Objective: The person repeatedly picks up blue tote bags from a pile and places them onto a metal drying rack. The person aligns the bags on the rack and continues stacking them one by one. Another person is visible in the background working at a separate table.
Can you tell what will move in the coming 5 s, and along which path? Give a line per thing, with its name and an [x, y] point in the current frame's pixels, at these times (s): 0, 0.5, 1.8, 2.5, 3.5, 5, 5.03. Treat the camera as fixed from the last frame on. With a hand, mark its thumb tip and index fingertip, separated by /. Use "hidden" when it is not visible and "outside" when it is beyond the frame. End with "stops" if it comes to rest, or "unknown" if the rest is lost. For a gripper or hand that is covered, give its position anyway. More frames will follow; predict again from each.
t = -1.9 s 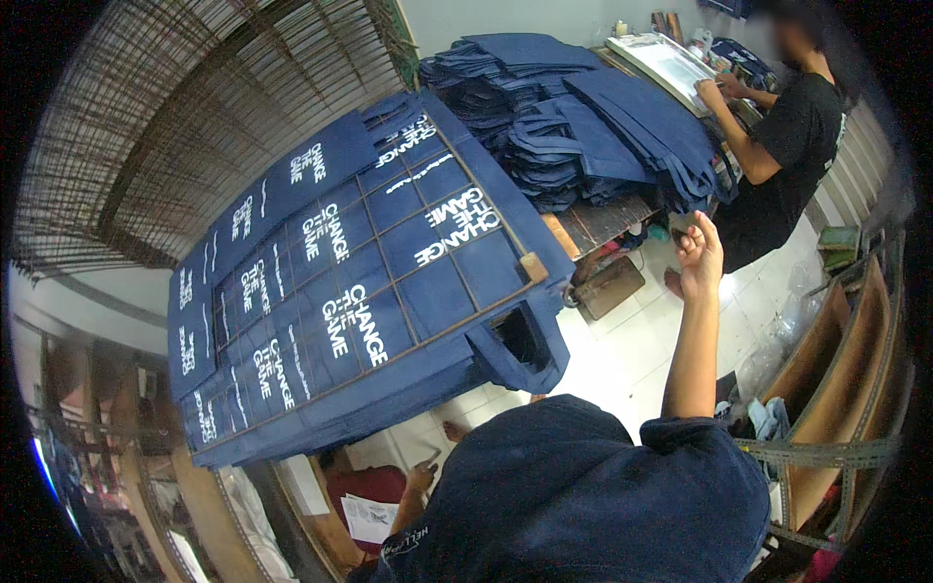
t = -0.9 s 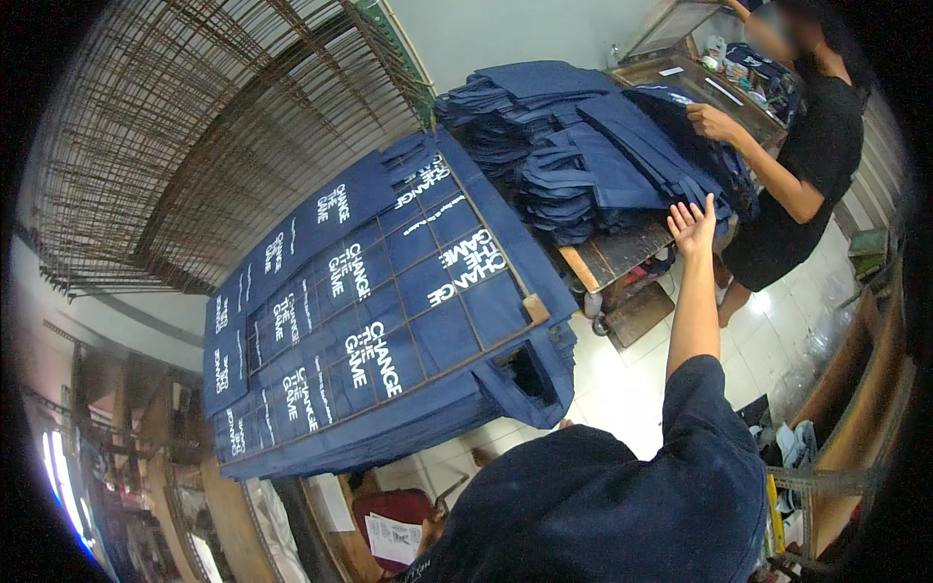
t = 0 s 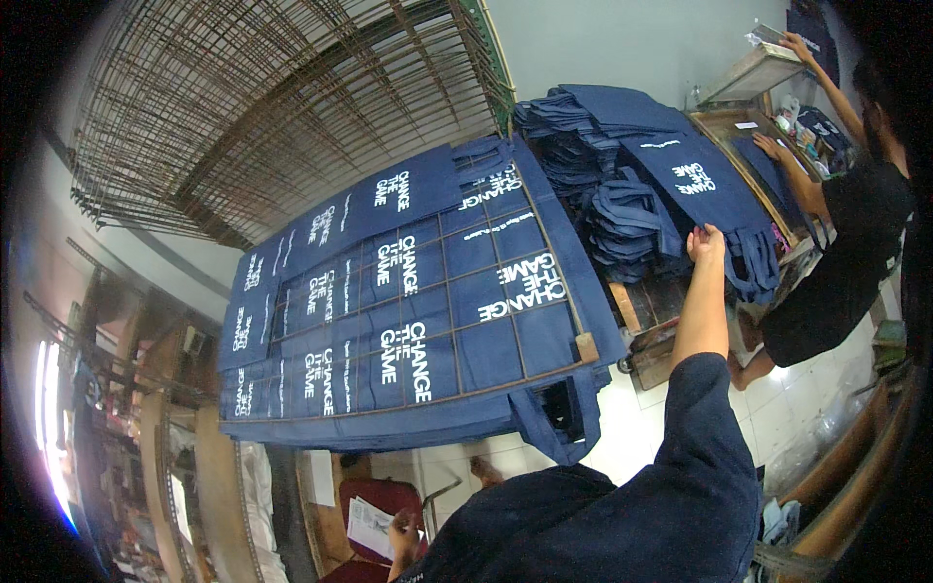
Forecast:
blue printed tote bag: [691, 181] [586, 153] [274, 308] [298, 296] [312, 288] stops
left hand: [412, 512]/[406, 508] [477, 387]/[540, 383] [279, 322]/[278, 317] [284, 330]/[283, 323] [228, 417]/[224, 416] [387, 488]/[383, 486] [386, 479]/[382, 474]
right hand: [709, 223]/[708, 223] [769, 133]/[768, 131] [385, 280]/[394, 267] [389, 290]/[417, 264] [502, 299]/[535, 281] [727, 217]/[727, 216] [730, 204]/[729, 202]

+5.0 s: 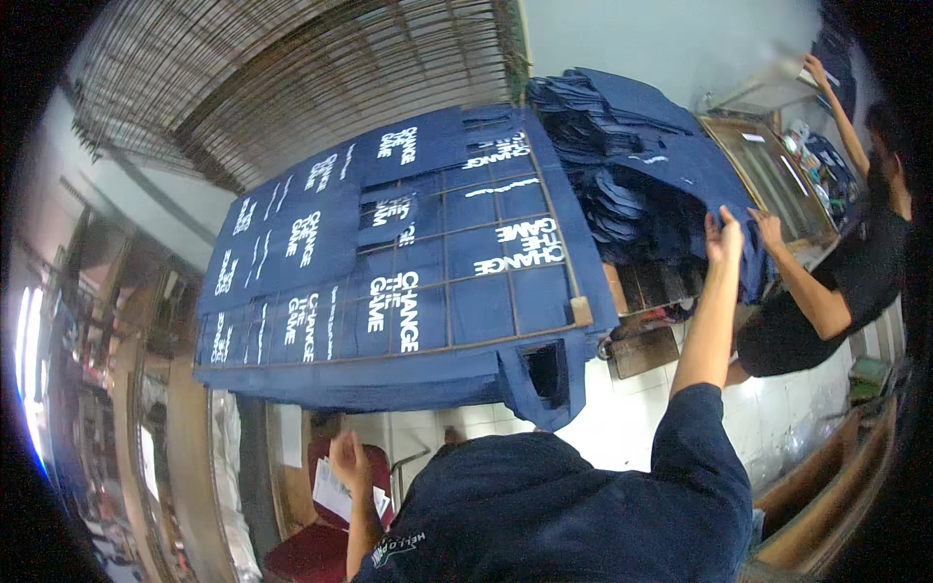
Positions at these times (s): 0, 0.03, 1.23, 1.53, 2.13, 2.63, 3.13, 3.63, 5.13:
blue printed tote bag: [685, 175] [680, 175] [370, 171] [391, 211] [381, 213] stops
left hand: [359, 450]/[355, 448] [359, 439]/[355, 434] [306, 235]/[295, 216] [332, 249]/[325, 241] [274, 319]/[259, 308] [366, 481]/[356, 483] [433, 503]/[434, 511] [389, 453]/[382, 453] [438, 470]/[436, 463]
right hand: [717, 208]/[717, 207] [721, 195]/[720, 194] [485, 171]/[496, 162] [480, 203]/[517, 179] [511, 174]/[540, 194] [337, 147]/[345, 140] [344, 117]/[355, 105] [771, 269]/[762, 259] [637, 361]/[635, 361]

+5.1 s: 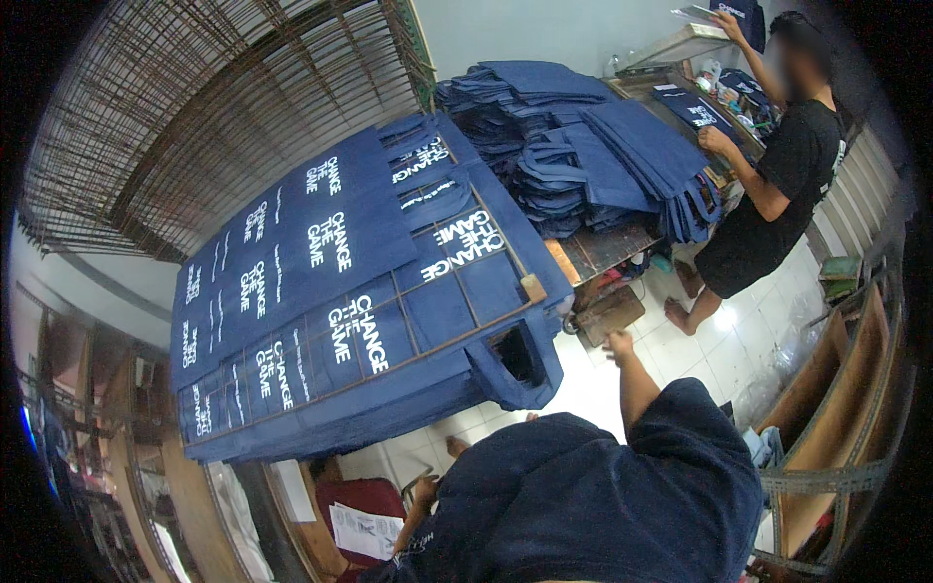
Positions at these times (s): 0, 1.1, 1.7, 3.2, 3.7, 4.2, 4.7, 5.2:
blue printed tote bag: [694, 112] [580, 115] [398, 186] [191, 416] [191, 413] [201, 410] stops
left hand: [448, 484]/[444, 478] [457, 452]/[450, 438] [153, 275]/[166, 215] [184, 438]/[184, 434] [191, 447]/[188, 446] [192, 450]/[191, 448] [300, 498]/[302, 503] [375, 470]/[377, 471]
right hand: [609, 329]/[607, 330] [634, 85]/[634, 83] [302, 79]/[247, 92] [233, 419]/[231, 390] [235, 423]/[236, 411] [248, 428]/[257, 417] [427, 307]/[465, 332] [637, 310]/[636, 317]

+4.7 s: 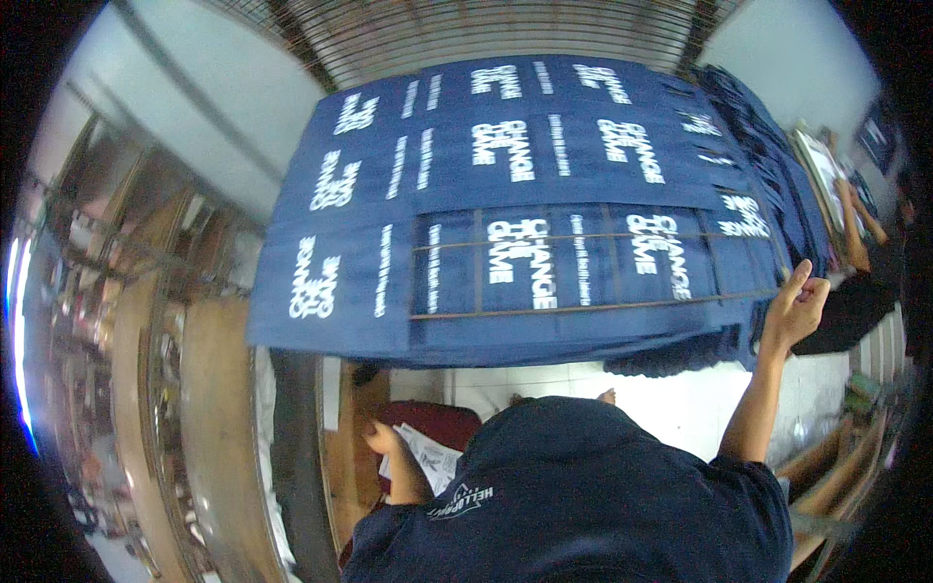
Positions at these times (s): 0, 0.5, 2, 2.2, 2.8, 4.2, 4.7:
blue printed tote bag: hidden hidden [819, 206] [841, 181] [758, 147] [504, 264] [506, 262]
left hand: [373, 417]/[370, 423] [473, 402]/[473, 404] [689, 381]/[686, 356] [766, 335]/[767, 330] [614, 366]/[613, 316] [398, 329]/[391, 326] [400, 329]/[384, 322]
right hand: [802, 265]/[799, 292] [811, 322]/[803, 327] [848, 196]/[845, 190] [868, 181]/[866, 170] [849, 137]/[846, 144] [666, 266]/[656, 285] [676, 266]/[661, 283]

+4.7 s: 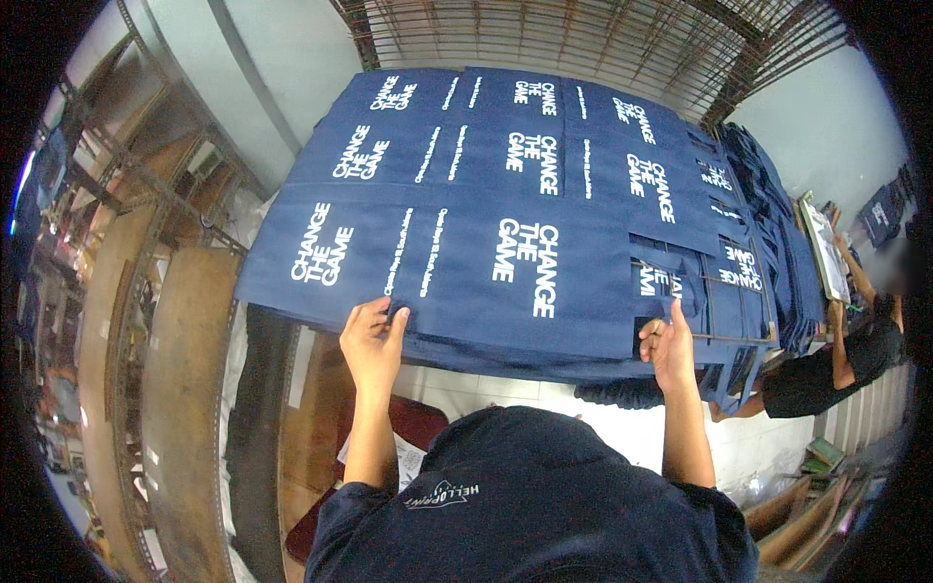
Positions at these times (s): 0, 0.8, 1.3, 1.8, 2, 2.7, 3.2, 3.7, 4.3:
left hand: [404, 312]/[389, 302] [432, 387]/[425, 373] [500, 414]/[497, 412] [504, 441]/[500, 441] [523, 432]/[519, 426] stops
right hand: [676, 301]/[658, 315] [731, 363]/[745, 361] [732, 399]/[742, 400] [660, 454]/[664, 444] [666, 433]/[669, 425] [678, 417]/[681, 411] stops

